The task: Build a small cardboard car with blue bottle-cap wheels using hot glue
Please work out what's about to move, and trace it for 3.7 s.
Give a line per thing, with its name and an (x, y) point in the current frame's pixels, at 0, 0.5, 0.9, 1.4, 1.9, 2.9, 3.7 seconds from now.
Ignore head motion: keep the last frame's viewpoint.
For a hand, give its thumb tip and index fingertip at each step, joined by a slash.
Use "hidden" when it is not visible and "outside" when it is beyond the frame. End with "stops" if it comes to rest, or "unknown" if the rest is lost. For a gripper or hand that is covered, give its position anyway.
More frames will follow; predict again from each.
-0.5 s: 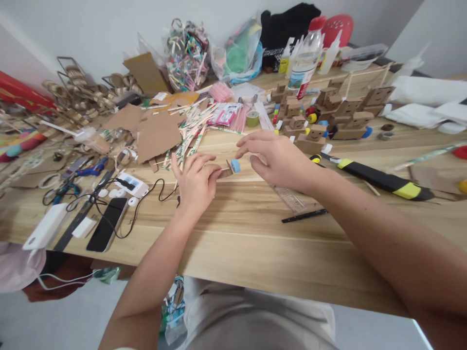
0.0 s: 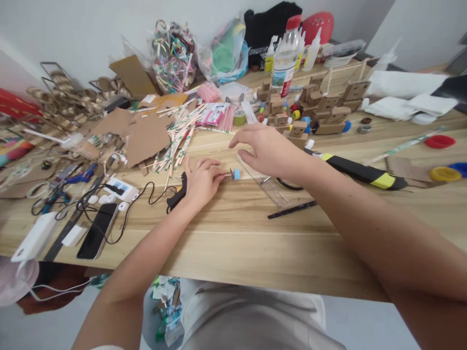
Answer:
cardboard axle assembly with blue bottle-cap wheels: (225, 176) (222, 157) (220, 163) (220, 163) stops
left hand: (219, 173)/(225, 177) (216, 158)/(221, 163) (210, 157)/(216, 157) (205, 169)/(204, 155) (211, 170)/(216, 160) (204, 168)/(211, 158) (197, 168)/(206, 166)
right hand: (241, 149)/(224, 150) (240, 147)/(226, 150) (239, 148)/(227, 152) (233, 162)/(227, 151) (234, 167)/(222, 158) (234, 169)/(220, 153) (235, 168)/(227, 160)

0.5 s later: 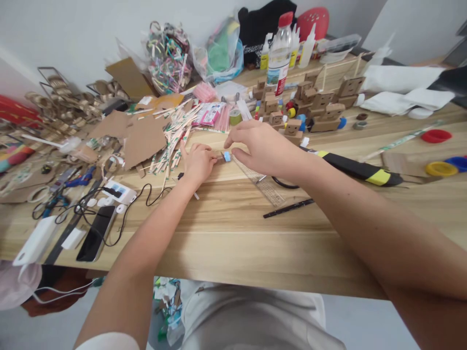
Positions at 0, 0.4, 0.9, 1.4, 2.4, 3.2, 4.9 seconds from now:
small brown cardboard disc: (361, 117) (361, 117) (361, 117) (361, 117) (361, 117) (361, 117) (420, 89)
left hand: (213, 158)/(217, 163) (206, 157)/(212, 157) (202, 170)/(201, 155) (208, 170)/(213, 161) (201, 169)/(207, 158) (193, 169)/(203, 167) (226, 192)/(230, 198)
right hand: (234, 147)/(221, 150) (233, 149)/(222, 152) (230, 161)/(223, 151) (230, 167)/(218, 158) (230, 169)/(217, 153) (232, 168)/(224, 160) (395, 96)/(387, 99)

